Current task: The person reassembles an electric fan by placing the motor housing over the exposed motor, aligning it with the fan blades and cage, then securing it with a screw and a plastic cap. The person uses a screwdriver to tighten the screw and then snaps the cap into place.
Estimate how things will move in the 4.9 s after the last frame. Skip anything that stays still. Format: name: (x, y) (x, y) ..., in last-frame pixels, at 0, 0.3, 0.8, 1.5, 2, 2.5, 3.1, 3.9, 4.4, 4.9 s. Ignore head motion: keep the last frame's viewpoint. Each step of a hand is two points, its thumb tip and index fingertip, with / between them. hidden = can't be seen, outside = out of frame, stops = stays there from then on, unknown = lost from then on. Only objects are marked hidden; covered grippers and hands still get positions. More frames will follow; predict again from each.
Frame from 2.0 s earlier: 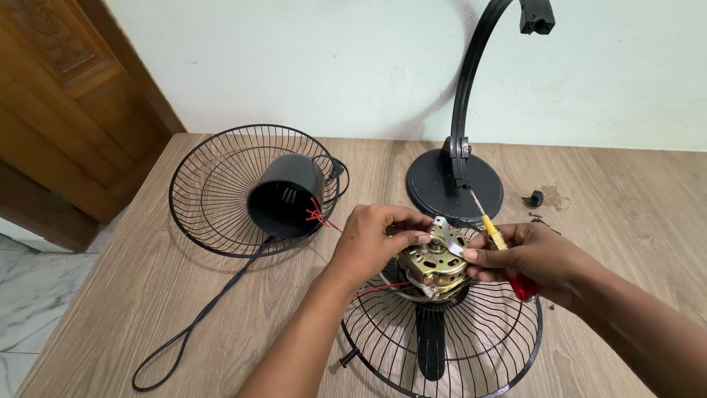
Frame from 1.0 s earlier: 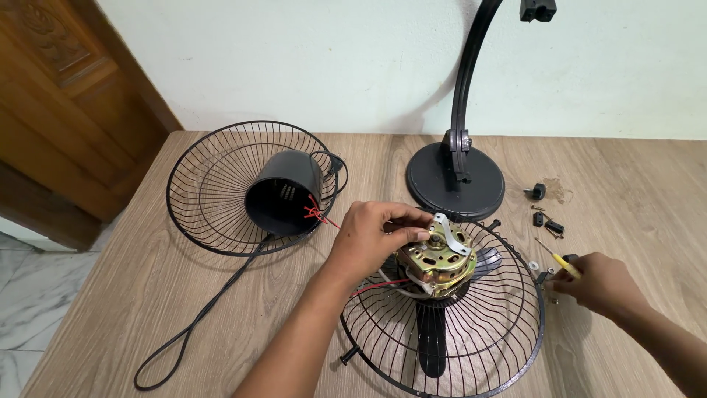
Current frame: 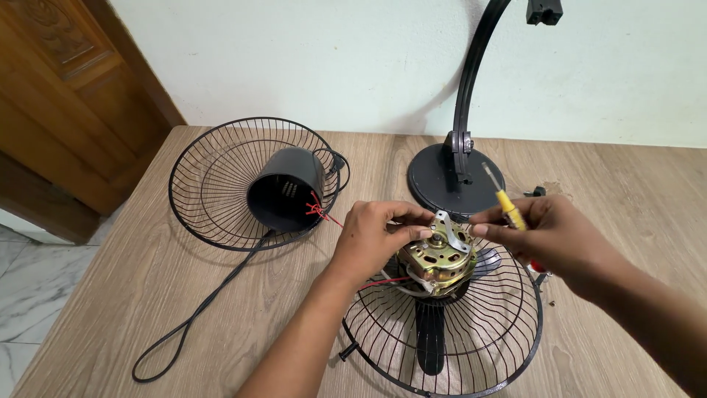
red and yellow screwdriver: (511, 213) (498, 229) (485, 228) (483, 226) (486, 229) (494, 178) (507, 186) (493, 198) (467, 197) (481, 198)
small metal screw: (470, 226) (464, 245) hidden hidden hidden (465, 246) stops
right hand: (477, 228)/(480, 235) (470, 246)/(472, 240) (468, 249)/(474, 243) (466, 251)/(482, 248) (464, 257)/(474, 244) (523, 185)/(522, 167) (518, 179)/(550, 131) (499, 197)/(521, 155) (475, 188)/(464, 150) (497, 187)/(494, 165)

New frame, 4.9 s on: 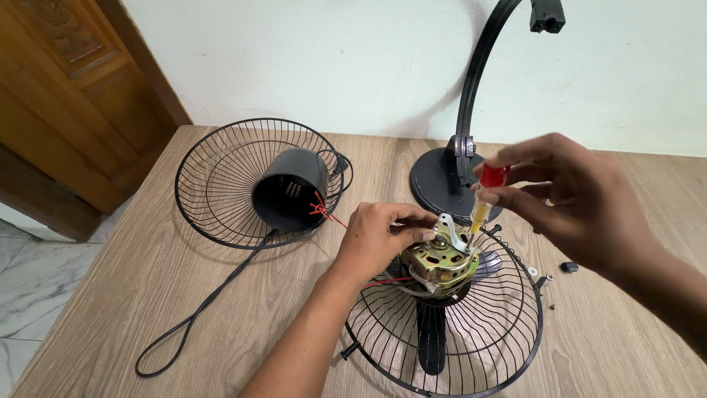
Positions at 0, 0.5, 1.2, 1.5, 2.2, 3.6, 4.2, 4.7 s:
right hand: (500, 192)/(497, 170) (485, 199)/(496, 180) (480, 193)/(508, 178) (489, 194)/(498, 153) (493, 199)/(504, 173) (495, 191)/(499, 143) (499, 206)/(488, 157) (504, 198)/(506, 162)

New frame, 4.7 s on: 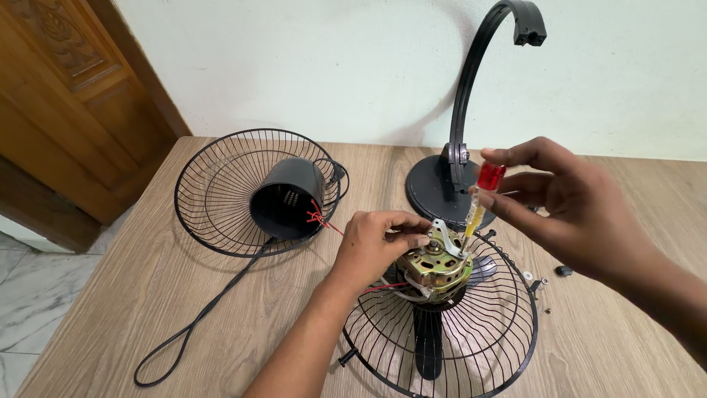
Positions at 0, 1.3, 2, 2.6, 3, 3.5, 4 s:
right hand: (491, 204)/(492, 170) (487, 197)/(480, 166) (495, 188)/(480, 160) (496, 186)/(490, 156) (480, 199)/(488, 171) (492, 197)/(480, 165) (483, 198)/(481, 176)

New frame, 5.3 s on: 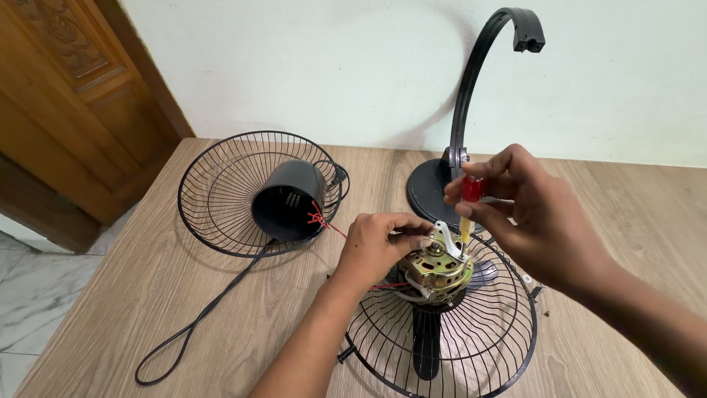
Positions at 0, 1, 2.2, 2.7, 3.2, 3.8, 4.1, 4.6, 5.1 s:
red and yellow screwdriver: (468, 210) (565, 254) (486, 217) (479, 221) (471, 215) (472, 211) (477, 211) (468, 214) (463, 215)
small metal screw: (547, 314) hidden hidden hidden hidden (424, 217) (432, 219) hidden hidden
left hand: (429, 244)/(428, 226) (435, 241)/(437, 226) (417, 238)/(415, 216) (415, 232)/(416, 224) (410, 231)/(412, 223) (412, 234)/(414, 221) (417, 239)/(424, 226) (411, 231)/(415, 224) (409, 230)/(410, 225)
right hand: (464, 209)/(472, 187) (549, 267)/(554, 264) (429, 218)/(439, 224) (425, 217)/(433, 221) (420, 222)/(427, 223) (421, 212)/(431, 216) (429, 210)/(442, 217) (423, 218)/(432, 222) (412, 226)/(420, 227)

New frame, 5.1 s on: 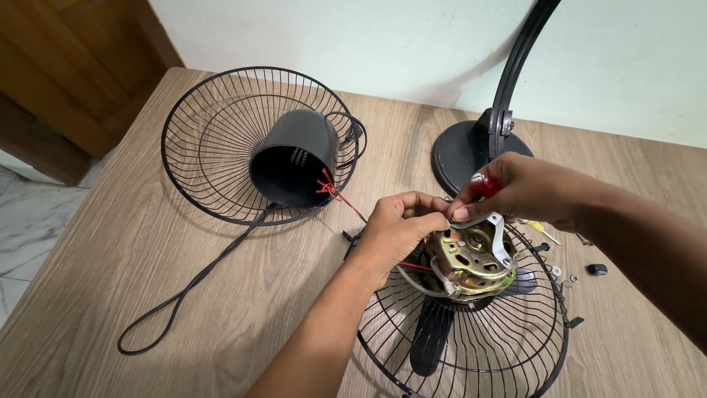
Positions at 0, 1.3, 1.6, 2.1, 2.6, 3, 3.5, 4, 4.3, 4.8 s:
red and yellow screwdriver: (518, 213) (519, 216) (511, 163) (482, 159) (487, 162) (487, 165) (484, 170) (468, 164) (467, 159) (477, 156)
right hand: (450, 219)/(457, 218) (454, 208)/(470, 218) (498, 137)/(485, 110) (487, 144)/(506, 103) (494, 149)/(521, 106) (495, 159)/(519, 114) (491, 163)/(507, 117) (487, 159)/(480, 138) (490, 152)/(485, 128) (484, 139)/(503, 119)

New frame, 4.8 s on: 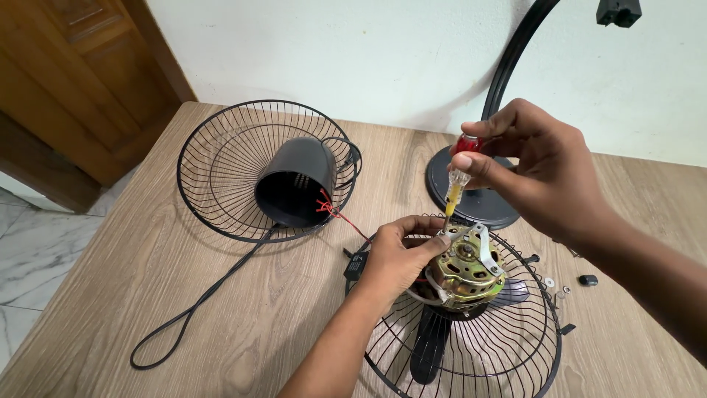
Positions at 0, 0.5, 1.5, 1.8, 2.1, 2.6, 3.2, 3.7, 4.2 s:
left hand: (447, 239)/(444, 229) (446, 239)/(444, 230) (445, 239)/(441, 228) (445, 240)/(442, 229) (447, 240)/(442, 229) (448, 239)/(444, 229) (447, 239)/(444, 229) (469, 262)/(411, 218) (478, 279)/(440, 233)
right hand: (464, 162)/(479, 144) (466, 170)/(472, 149) (464, 156)/(473, 145) (463, 167)/(471, 153) (449, 178)/(472, 164) (454, 168)/(449, 147) (479, 171)/(480, 148) (469, 180)/(457, 139) (454, 176)/(458, 149)

